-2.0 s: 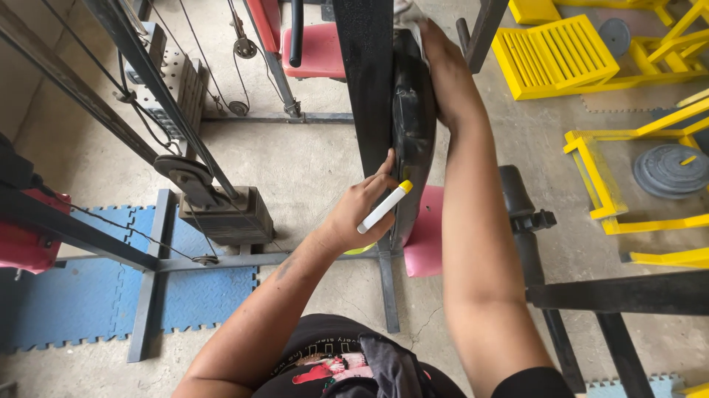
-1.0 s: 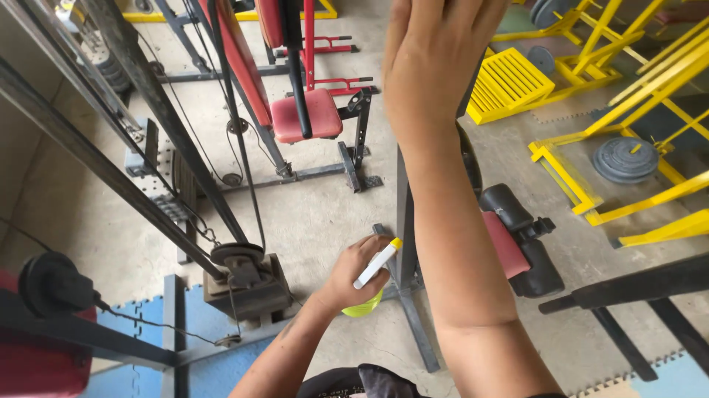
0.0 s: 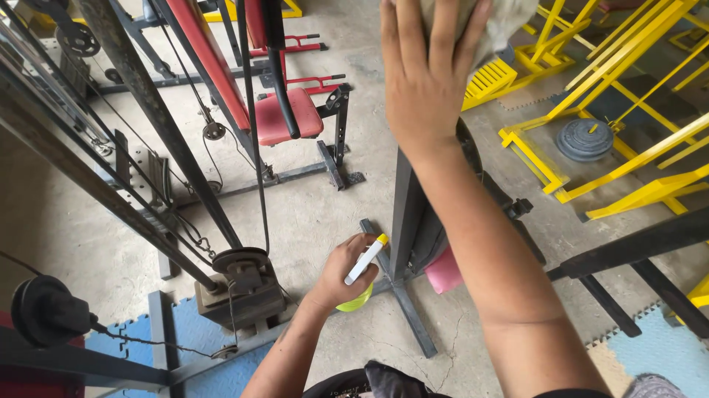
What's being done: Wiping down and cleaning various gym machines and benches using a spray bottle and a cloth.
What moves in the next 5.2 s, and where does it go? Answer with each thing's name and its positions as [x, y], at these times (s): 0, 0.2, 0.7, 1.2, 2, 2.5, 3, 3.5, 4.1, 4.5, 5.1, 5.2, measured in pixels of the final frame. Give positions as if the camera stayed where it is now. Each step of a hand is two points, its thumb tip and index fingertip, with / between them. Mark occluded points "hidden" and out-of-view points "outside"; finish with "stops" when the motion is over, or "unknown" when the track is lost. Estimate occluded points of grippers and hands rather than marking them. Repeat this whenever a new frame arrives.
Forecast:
yellow-green spray bottle with white trigger head: [361, 272] [361, 271] [359, 287] [417, 248] [456, 213] [455, 214] [456, 215] [456, 213] [446, 217] [433, 216] [439, 210] [440, 209]
grey-white cleaning cloth: [487, 24] [414, 129] [399, 253] [481, 238] [469, 188] [461, 151] [395, 84] [430, 219] [476, 170] [465, 210] [434, 255] [435, 251]
left hand: [372, 268]/[378, 241] [371, 268]/[378, 240] [371, 284]/[375, 256] [423, 243]/[431, 216] [467, 210]/[477, 190] [458, 215]/[471, 195] [458, 217]/[467, 197] [459, 213]/[471, 194] [460, 213]/[471, 194] [446, 214]/[457, 197] [448, 202]/[457, 184] [448, 201]/[453, 185]
right hand: [403, 56]/[397, 16] [383, 146]/[383, 122] [400, 266]/[388, 261] [484, 222]/[473, 214] [456, 213]/[439, 207] [473, 154]/[447, 141] [418, 91]/[391, 95] [431, 208]/[412, 220] [483, 190]/[472, 166] [449, 228]/[471, 209] [444, 244]/[432, 224] [450, 239]/[434, 214]

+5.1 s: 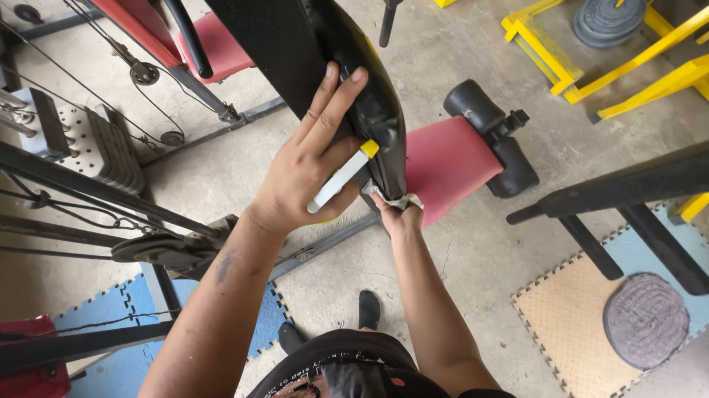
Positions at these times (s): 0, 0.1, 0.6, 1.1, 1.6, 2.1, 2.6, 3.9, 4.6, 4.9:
yellow-green spray bottle with white trigger head: [339, 184] [341, 182] [342, 183] [325, 225] [290, 289] [396, 325] [533, 348] [534, 309] [514, 315] [514, 311]
grey-white cleaning cloth: [397, 200] [395, 198] [385, 202] [397, 203] [366, 243] [356, 260] [596, 292] [621, 186] [563, 295] [618, 279]
left hand: [351, 171]/[363, 143] [352, 169]/[359, 145] [352, 172]/[364, 146] [343, 215]/[350, 189] [304, 277]/[315, 247] [413, 342]/[427, 292] [546, 359]/[564, 326] [548, 308]/[569, 273] [526, 317]/[546, 282] [524, 313]/[544, 280]
right hand: [409, 187]/[393, 165] [413, 181]/[392, 154] [404, 185]/[389, 164] [414, 186]/[400, 175] [370, 261]/[358, 246] [405, 286]/[388, 270] [605, 332]/[588, 306] [587, 213]/[625, 211] [581, 299]/[568, 283] [581, 277]/[657, 273]

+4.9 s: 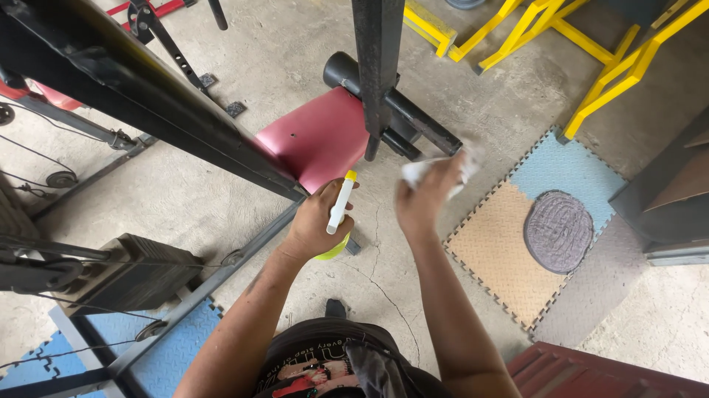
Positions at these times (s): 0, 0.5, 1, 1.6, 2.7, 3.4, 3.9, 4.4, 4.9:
yellow-green spray bottle with white trigger head: [338, 219] [350, 212] [357, 215] [325, 230] [128, 317] [82, 201] [147, 135] [164, 134] [165, 132]
grey-white cleaning cloth: [434, 172] [381, 141] [401, 170] [403, 145] [195, 258] [130, 77] [221, 86] outside [154, 62]
left hand: [348, 219]/[355, 184] [356, 214]/[359, 175] [365, 215]/[371, 181] [333, 232]/[334, 200] [144, 318]/[143, 277] [99, 200]/[79, 153] [161, 133]/[153, 92] [181, 135]/[165, 90] [181, 126]/[168, 91]
right hand: [410, 181]/[457, 156] [388, 151]/[400, 135] [379, 156]/[396, 132] [403, 162]/[406, 128] [204, 246]/[198, 228] [146, 113]/[132, 58] [230, 101]/[222, 89] outside [234, 109]/[223, 126]

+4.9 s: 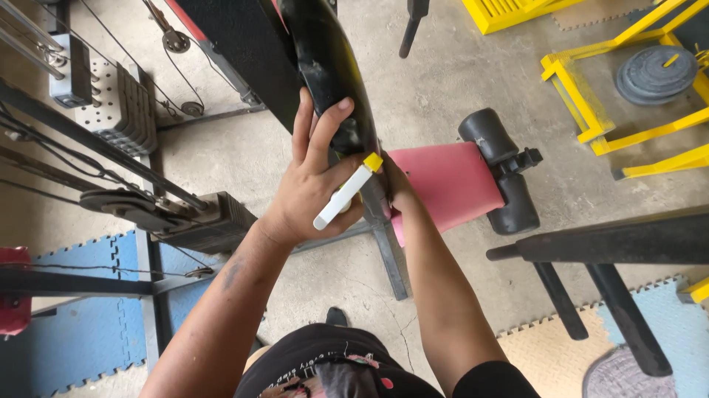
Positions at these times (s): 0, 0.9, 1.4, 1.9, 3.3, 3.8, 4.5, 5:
yellow-green spray bottle with white trigger head: [346, 197] [355, 222] [352, 225] [288, 296] outside outside outside outside
grey-white cleaning cloth: [351, 96] [386, 175] [385, 222] [324, 260] outside outside outside outside
left hand: [362, 195]/[370, 161] [360, 203]/[374, 185] [355, 212]/[372, 194] [294, 302]/[302, 269] outside outside outside outside
right hand: [384, 149]/[363, 156] [389, 171]/[370, 171] [387, 204]/[377, 196] [347, 248]/[322, 240] outside outside outside outside

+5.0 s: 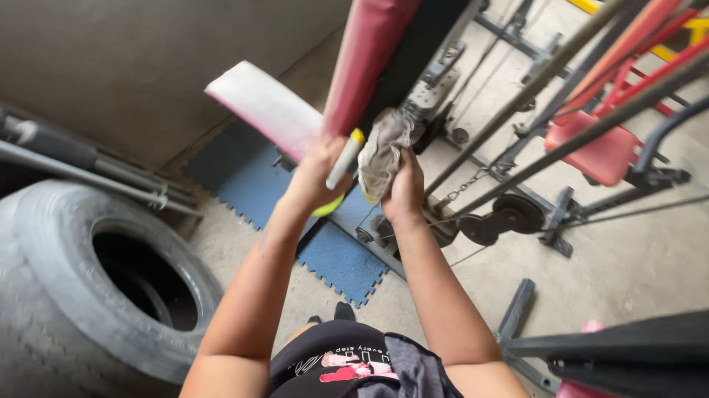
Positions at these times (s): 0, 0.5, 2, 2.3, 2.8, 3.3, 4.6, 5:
yellow-green spray bottle with white trigger head: [338, 175] [281, 255] outside outside outside outside outside outside
grey-white cleaning cloth: [384, 153] [284, 205] outside outside outside outside outside outside
left hand: [345, 175]/[354, 152] [293, 252]/[291, 235] outside outside outside outside outside outside
right hand: [404, 146]/[391, 134] [300, 188]/[283, 194] outside outside [4, 163]/outside outside outside outside

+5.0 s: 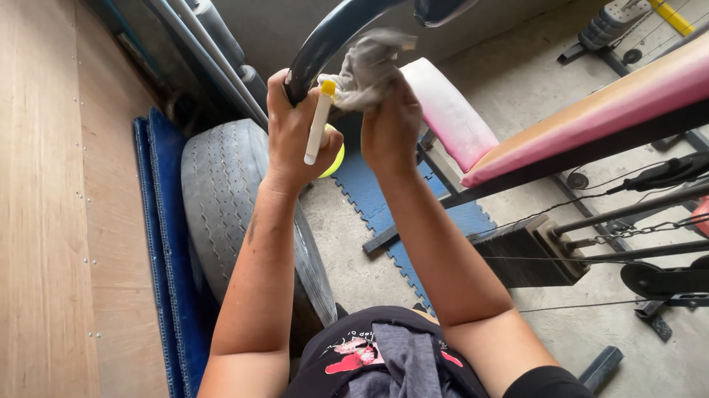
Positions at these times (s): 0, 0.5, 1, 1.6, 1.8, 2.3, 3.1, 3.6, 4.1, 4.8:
yellow-green spray bottle with white trigger head: [323, 137] [321, 133] [324, 138] [377, 222] [418, 223] [473, 179] [471, 150] [466, 138] [441, 113] [411, 74]
grey-white cleaning cloth: [368, 71] [338, 24] [344, 38] [412, 208] [444, 194] [504, 148] [506, 133] [493, 133] [490, 113] [430, 67]
left hand: [326, 131]/[327, 95] [323, 130]/[329, 96] [326, 134]/[331, 98] [382, 224]/[389, 197] [428, 227]/[434, 205] [480, 184]/[494, 165] [478, 156]/[490, 137] [470, 143]/[482, 129] [441, 118]/[453, 106] [410, 82]/[422, 66]
right hand: [385, 75]/[369, 66] outside [408, 11]/[362, 1] [419, 203]/[406, 198] [447, 202]/[438, 195] [507, 157]/[499, 152] [516, 142]/[507, 136] [498, 143]/[495, 141] [490, 121]/[484, 118] [417, 78]/[423, 61]

